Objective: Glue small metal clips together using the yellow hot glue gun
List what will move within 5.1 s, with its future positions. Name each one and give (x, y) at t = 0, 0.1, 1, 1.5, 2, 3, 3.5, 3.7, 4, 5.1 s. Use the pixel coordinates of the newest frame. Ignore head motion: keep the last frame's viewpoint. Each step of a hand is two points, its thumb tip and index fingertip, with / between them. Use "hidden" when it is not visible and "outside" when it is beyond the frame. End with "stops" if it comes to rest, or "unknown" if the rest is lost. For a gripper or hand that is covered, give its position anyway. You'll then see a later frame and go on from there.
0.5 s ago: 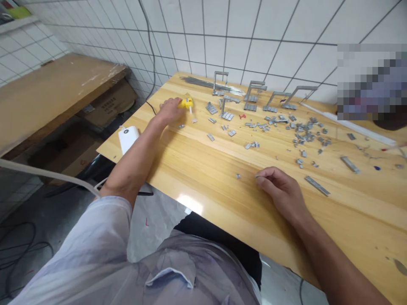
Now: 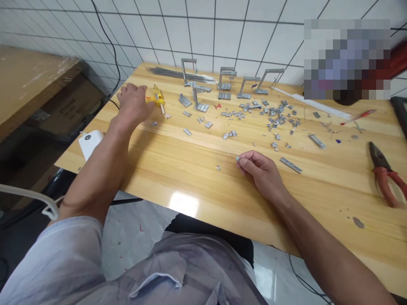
small metal clip: (238, 158) (237, 159) (235, 161) (233, 164) (233, 166) (233, 165) (233, 165) (233, 166) stops
left hand: (166, 100)/(153, 91) (179, 107)/(173, 96) (235, 164)/(232, 161) (236, 169)/(229, 167) (234, 170)/(237, 165) (234, 171)/(232, 165) (234, 169)/(231, 164) (235, 170)/(232, 166) (235, 172)/(233, 168) (234, 172)/(232, 170)
right hand: (238, 160)/(239, 164) (238, 159)/(238, 164) (238, 159)/(239, 163) (234, 164)/(235, 165) (233, 165)/(236, 168) (235, 164)/(236, 169) (238, 166)/(236, 166) (239, 167)/(236, 169) (240, 168)/(237, 172) (239, 169)/(238, 173)

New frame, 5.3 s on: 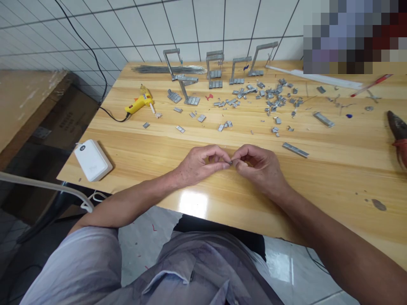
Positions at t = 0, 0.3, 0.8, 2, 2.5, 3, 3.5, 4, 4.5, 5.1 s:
small metal clip: (231, 162) (232, 161) (231, 159) (226, 159) (221, 151) (219, 151) (227, 158) (229, 159) (229, 159) (225, 160)
left hand: (231, 166)/(228, 164) (233, 165)/(228, 162) (232, 163)/(227, 161) (229, 162)/(233, 158) (220, 153)/(225, 148) (216, 152)/(220, 147) (228, 161)/(225, 160) (232, 166)/(227, 163) (228, 160)/(229, 158) (223, 158)/(224, 162)
right hand: (233, 162)/(235, 164) (236, 158)/(237, 162) (235, 160)/(234, 162) (240, 158)/(241, 164) (240, 160)/(243, 169) (245, 156)/(238, 154) (230, 165)/(230, 153) (230, 159)/(227, 157) (230, 157)/(227, 156) (225, 160)/(229, 158)

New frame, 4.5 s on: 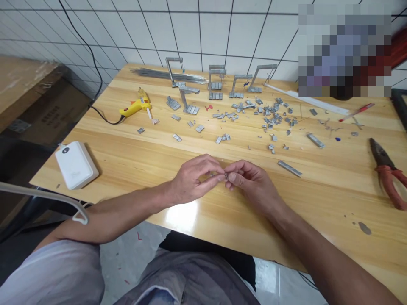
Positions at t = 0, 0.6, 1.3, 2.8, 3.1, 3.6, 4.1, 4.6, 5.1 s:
left hand: (225, 177)/(226, 176) (220, 175)/(220, 178) (219, 175)/(220, 180) (216, 177)/(216, 177) (219, 176)/(217, 178) (214, 178)/(214, 177) (221, 176)/(219, 177) stops

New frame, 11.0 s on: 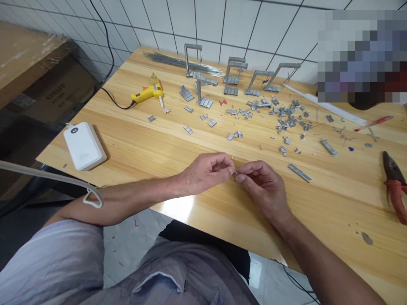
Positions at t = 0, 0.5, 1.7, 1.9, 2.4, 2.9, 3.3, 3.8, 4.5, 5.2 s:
small metal clip: (235, 174) (236, 174) (235, 174) (237, 173) (234, 174) (233, 165) (236, 170) (243, 165) hidden hidden
small metal clip: hidden hidden hidden hidden hidden hidden hidden (220, 173) (221, 172) (229, 159)
left hand: (236, 171)/(231, 175) (232, 175)/(230, 176) (226, 171)/(226, 173) (228, 173)/(227, 174) (228, 174)/(229, 177) (224, 165)/(227, 168) (226, 166)/(227, 169) (226, 178)/(219, 168) (224, 171)/(219, 173) (234, 155)/(226, 160)
right hand: (235, 176)/(239, 174) (235, 176)/(239, 174) (236, 176)/(239, 173) (237, 175)/(241, 171) (234, 177)/(237, 174) (250, 167)/(247, 164) (240, 172)/(236, 171) (247, 166)/(243, 161) (247, 167)/(246, 157) (240, 173)/(239, 164)

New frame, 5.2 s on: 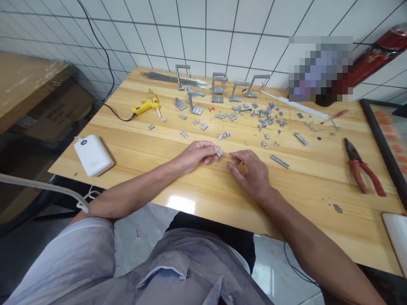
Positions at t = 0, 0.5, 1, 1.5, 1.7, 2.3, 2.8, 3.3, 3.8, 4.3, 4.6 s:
small metal clip: (219, 153) (226, 160) stops
left hand: (223, 149)/(218, 155) (228, 158)/(223, 163) (230, 161)/(223, 163) (228, 160)/(222, 160) (227, 156)/(220, 158) (227, 167)/(228, 159) (228, 166)/(227, 160) (227, 164)/(230, 160) (226, 163)/(228, 159) (226, 162)/(230, 158) (226, 162)/(223, 156)
right hand: (230, 164)/(228, 157) (229, 164)/(228, 164) (231, 163)/(230, 160) (229, 162)/(228, 164) (229, 161)/(228, 164) (229, 162)/(227, 164) (230, 163)/(229, 165) (230, 162)/(231, 165) (230, 163)/(229, 160) (228, 161)/(230, 160) (226, 161)/(226, 158)

